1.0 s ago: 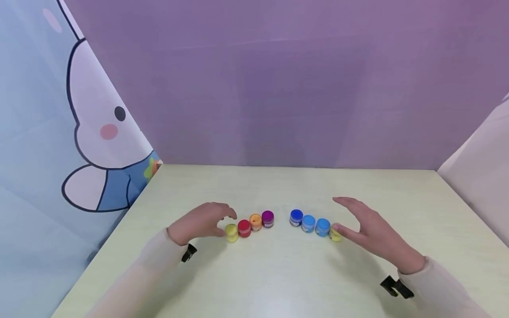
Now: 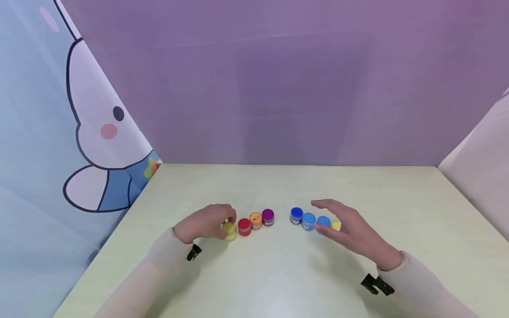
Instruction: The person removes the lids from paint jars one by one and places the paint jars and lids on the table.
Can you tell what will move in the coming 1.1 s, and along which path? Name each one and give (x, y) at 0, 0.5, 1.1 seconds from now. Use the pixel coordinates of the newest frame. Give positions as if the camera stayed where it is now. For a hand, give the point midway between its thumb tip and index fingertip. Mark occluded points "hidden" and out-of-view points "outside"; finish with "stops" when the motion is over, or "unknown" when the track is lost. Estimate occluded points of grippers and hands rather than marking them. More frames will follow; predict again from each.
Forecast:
yellow paint jar: (230, 233) (250, 232) (278, 234)
yellow jar lid: (228, 227) (247, 227) (274, 227)
left hand: (228, 230) (246, 231) (273, 231)
right hand: (312, 216) (293, 221) (274, 232)

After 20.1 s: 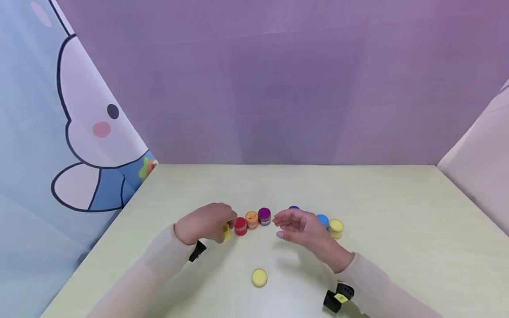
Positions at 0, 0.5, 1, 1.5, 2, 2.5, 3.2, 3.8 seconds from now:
red paint jar: (241, 229) (241, 229) (241, 229) (242, 228) (242, 226) (265, 224) (278, 225) (277, 228)
red jar lid: (240, 223) (240, 223) (240, 223) (241, 222) (241, 220) (263, 221) (275, 220) (276, 222)
left hand: (224, 236) (218, 238) (226, 236) (241, 227) (242, 226) (265, 227) (277, 227) (280, 232)

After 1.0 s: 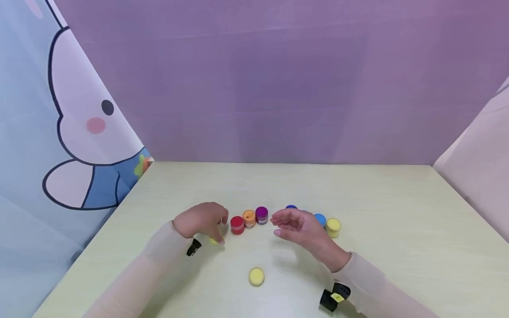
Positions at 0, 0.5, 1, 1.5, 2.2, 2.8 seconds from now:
red paint jar: (238, 228) (238, 227) (239, 225) (262, 224) (275, 225) (275, 227)
red jar lid: (237, 222) (238, 221) (238, 219) (261, 220) (273, 220) (274, 222)
left hand: (223, 235) (238, 226) (239, 225) (262, 226) (274, 226) (278, 231)

